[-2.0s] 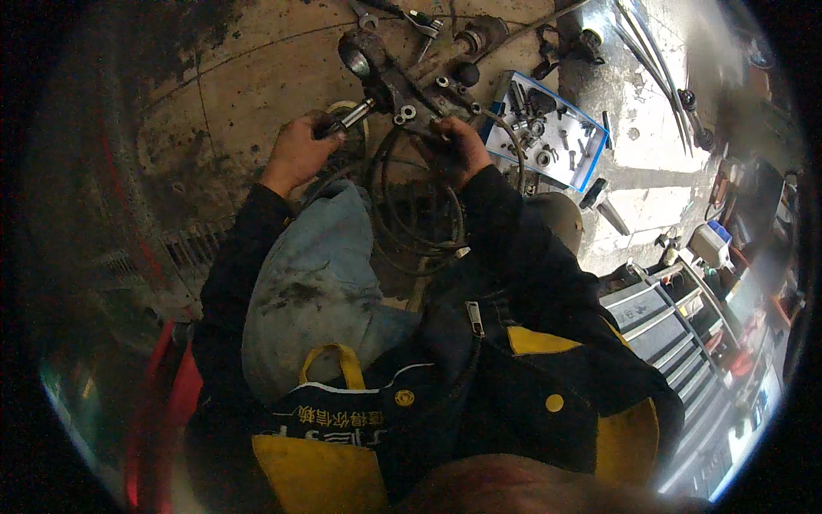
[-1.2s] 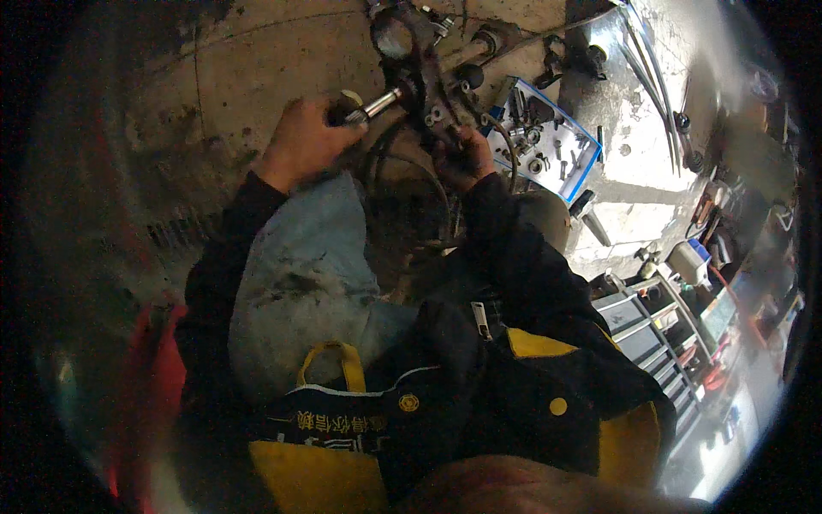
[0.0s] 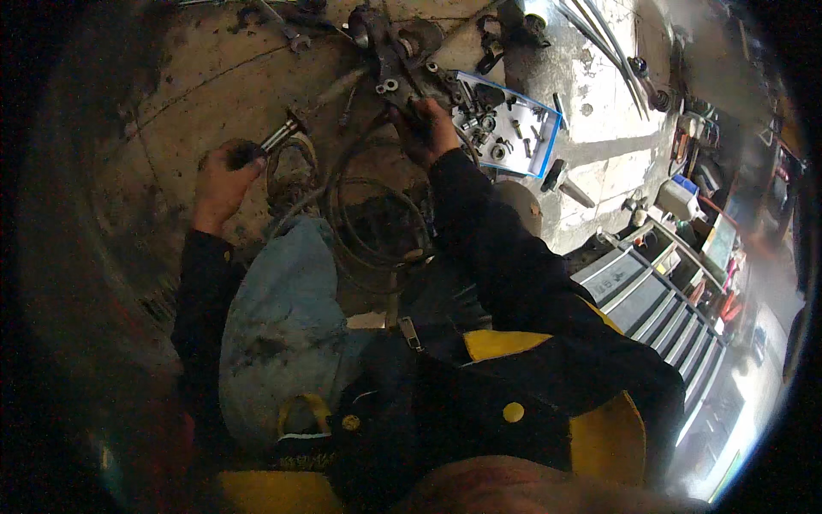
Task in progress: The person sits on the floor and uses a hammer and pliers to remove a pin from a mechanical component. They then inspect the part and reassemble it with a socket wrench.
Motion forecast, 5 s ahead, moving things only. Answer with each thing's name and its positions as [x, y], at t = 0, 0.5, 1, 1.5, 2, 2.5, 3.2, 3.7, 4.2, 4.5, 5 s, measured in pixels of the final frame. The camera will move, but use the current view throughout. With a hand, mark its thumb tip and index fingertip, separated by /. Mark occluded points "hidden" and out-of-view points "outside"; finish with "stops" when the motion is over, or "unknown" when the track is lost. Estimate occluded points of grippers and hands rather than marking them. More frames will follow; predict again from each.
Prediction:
steel drive shaft with cup joint: [331, 93] [317, 100] [319, 99] [323, 101] [322, 99] [324, 97] [326, 98] [329, 93] [347, 53] [430, 25] [622, 219]
cast metal bracket with bearing ring: [396, 71] [365, 79] [362, 78] [354, 82] [357, 83] [360, 79] [364, 80] [352, 87] [347, 85] [397, 69] [570, 218]
left hand: [262, 159]/[257, 154] [234, 158]/[228, 145] [291, 126]/[280, 99] [308, 121]/[303, 97] [308, 115]/[298, 96] [267, 125]/[252, 111] [297, 127]/[282, 106] [321, 108]/[311, 93] [319, 118]/[325, 106] [359, 137]/[378, 81] [522, 257]/[578, 212]
right hand: [415, 103]/[409, 106] [375, 128]/[371, 127] [367, 125]/[361, 129] [361, 132]/[354, 136] [359, 142]/[361, 139] [373, 125]/[363, 129] [375, 125]/[366, 130] [367, 132]/[362, 129] [415, 166]/[412, 144] [610, 195]/[617, 129] [656, 264]/[667, 194]

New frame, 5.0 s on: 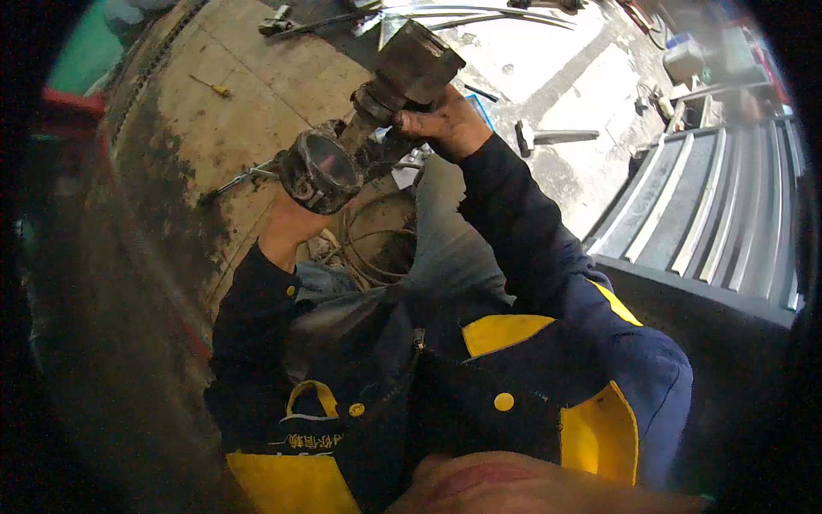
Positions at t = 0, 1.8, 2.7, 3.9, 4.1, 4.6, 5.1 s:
steel drive shaft with cup joint: [357, 132] [310, 114] [294, 124] [324, 126] [316, 158] [286, 211] [328, 204]
cast metal bracket with bearing ring: [349, 161] [312, 140] [295, 153] [321, 145] [313, 179] [278, 237] [294, 245]
headlamp with strap: [403, 70] [403, 70] [403, 70] [403, 70] [403, 71] [394, 84] [564, 303]
left hand: [350, 200]/[342, 155] [338, 172]/[336, 158] [308, 179]/[300, 159] [322, 159]/[320, 154] [316, 193]/[318, 183] [280, 251]/[281, 243] [289, 276]/[298, 259]
right hand: [392, 122]/[387, 83] [339, 105]/[319, 82] [390, 109]/[387, 101] [447, 143]/[458, 137] [399, 86]/[430, 76] [383, 91]/[411, 87] [583, 314]/[580, 291]

